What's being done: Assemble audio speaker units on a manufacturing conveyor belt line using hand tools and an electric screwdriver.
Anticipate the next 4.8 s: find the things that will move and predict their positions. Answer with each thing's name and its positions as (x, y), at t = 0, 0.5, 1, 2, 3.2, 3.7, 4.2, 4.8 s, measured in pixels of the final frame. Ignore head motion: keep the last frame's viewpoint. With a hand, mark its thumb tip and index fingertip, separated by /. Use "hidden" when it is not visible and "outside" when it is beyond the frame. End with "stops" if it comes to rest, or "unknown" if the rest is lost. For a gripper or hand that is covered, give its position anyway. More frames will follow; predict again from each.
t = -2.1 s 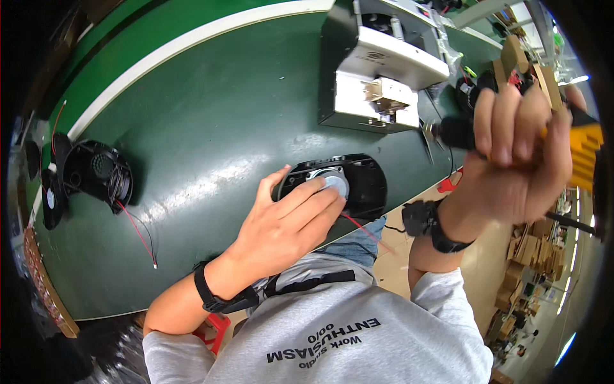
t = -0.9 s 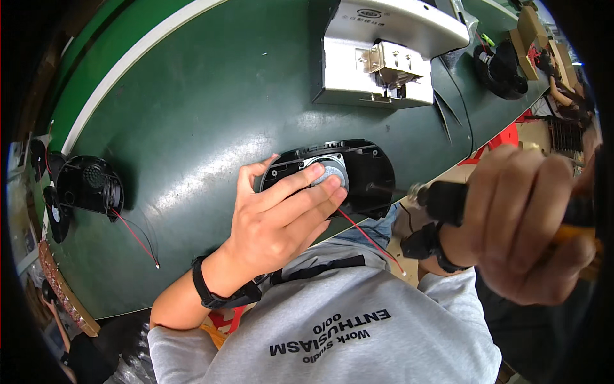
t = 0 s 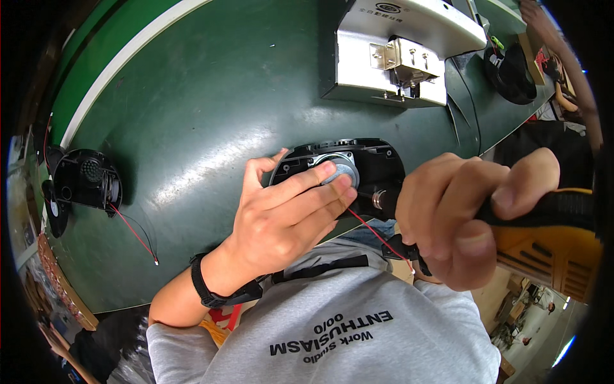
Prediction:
yellow electric screwdriver: (532, 235) hidden (541, 170) (546, 117) (521, 101) (585, 135) (541, 37) (541, 37)
black speaker housing with red wire: (338, 178) (298, 154) outside outside outside outside hidden hidden
black speaker housing with red wire: (88, 180) (88, 180) (88, 180) (102, 200) (78, 239) stops
black speaker housing with red wire: (29, 153) (29, 153) (29, 153) (29, 153) (29, 153) (71, 69) (320, 196) (332, 184)
left hand: (326, 214)/(343, 194) (287, 185)/(292, 172) outside (89, 205)/(94, 193) (59, 97)/(45, 107) (83, 71)/(70, 83) (288, 232)/(281, 221) (320, 212)/(318, 156)
right hand: (464, 238)/(509, 191) (525, 292)/(569, 167) (478, 167)/(488, 76) (494, 131)/(479, 59) (456, 132)/(436, 60) (495, 140)/(509, 94) (354, 215)/(368, 205) (327, 185)/(345, 155)

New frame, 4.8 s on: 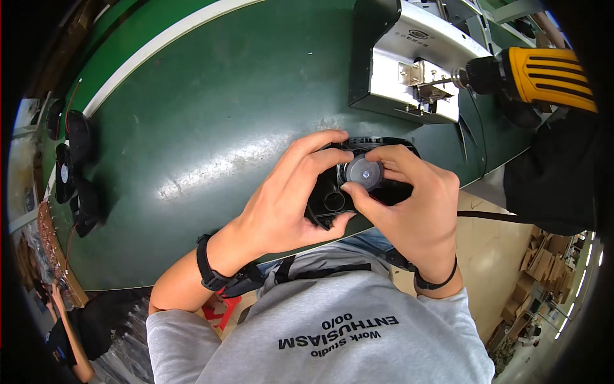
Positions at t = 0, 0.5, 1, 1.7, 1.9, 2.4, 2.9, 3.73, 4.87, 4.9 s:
yellow electric screwdriver: (542, 77) (542, 77) (531, 60) (576, 94) (574, 91) hidden (583, 111) (582, 111) (448, 124) (449, 128)
black speaker housing with red wire: (363, 180) (361, 181) (366, 171) (362, 171) (361, 170) (361, 170) (362, 171) (362, 171) (376, 176) (375, 175)
left hand: (343, 209)/(353, 153) (344, 211)/(354, 162) (338, 207)/(360, 182) (346, 213)/(365, 186) (348, 214)/(367, 187) (346, 213)/(367, 186) (346, 215)/(366, 186) (348, 215)/(366, 188) stops

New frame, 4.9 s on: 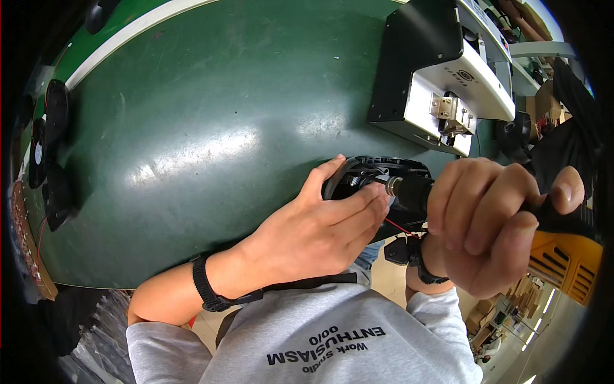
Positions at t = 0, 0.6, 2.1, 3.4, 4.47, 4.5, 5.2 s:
yellow electric screwdriver: (542, 238) (536, 236) (570, 167) (521, 269) (534, 237) (544, 239) (573, 210)
black speaker housing with red wire: (374, 192) (367, 189) hidden (370, 190) (364, 186) (359, 185) outside
right hand: (528, 231)/(560, 184) (480, 195)/(531, 173) (583, 164)/(587, 119) (515, 294)/(541, 258) (524, 247)/(543, 168) (533, 251)/(553, 155) (458, 188)/(470, 159)

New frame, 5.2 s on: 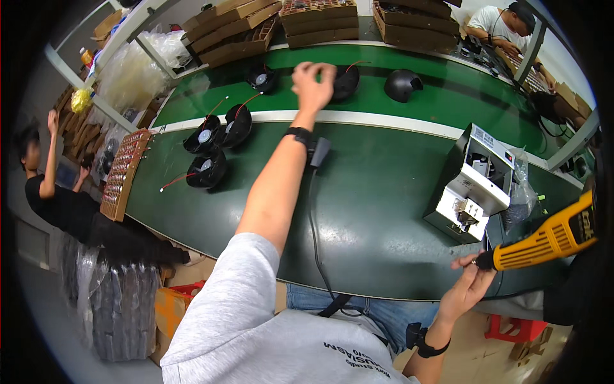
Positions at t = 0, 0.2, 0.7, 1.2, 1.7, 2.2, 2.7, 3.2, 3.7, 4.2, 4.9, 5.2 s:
yellow electric screwdriver: (542, 240) (544, 252) (527, 166) (527, 166) (527, 166) (527, 166) hidden hidden hidden hidden hidden (540, 210)
black speaker housing with red wire: (261, 79) hidden hidden hidden (358, 252) (392, 265) (398, 261) (396, 260) (396, 261) (398, 258) stops
left hand: (334, 70)/(326, 68) (273, 76)/(260, 63) (285, 61)/(271, 63) (272, 75)/(261, 63) (324, 278)/(339, 265) (373, 290)/(374, 264) (381, 281)/(394, 241) (379, 280)/(394, 240) (372, 280)/(396, 265) (372, 272)/(394, 265) (376, 282)/(397, 266) (374, 281)/(394, 265)
right hand: (474, 264)/(487, 247) (466, 270)/(479, 258) (439, 242)/(443, 238) (441, 325)/(440, 318) (399, 325)/(404, 320) (396, 267)/(409, 257) (396, 265)/(409, 249) unknown

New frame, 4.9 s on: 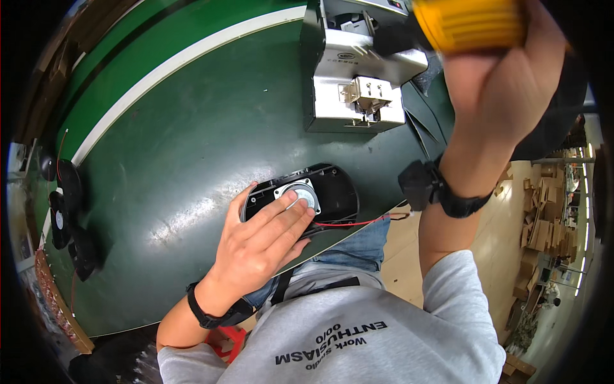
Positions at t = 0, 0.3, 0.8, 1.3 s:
yellow electric screwdriver: hidden (507, 65) (496, 61) (436, 191)

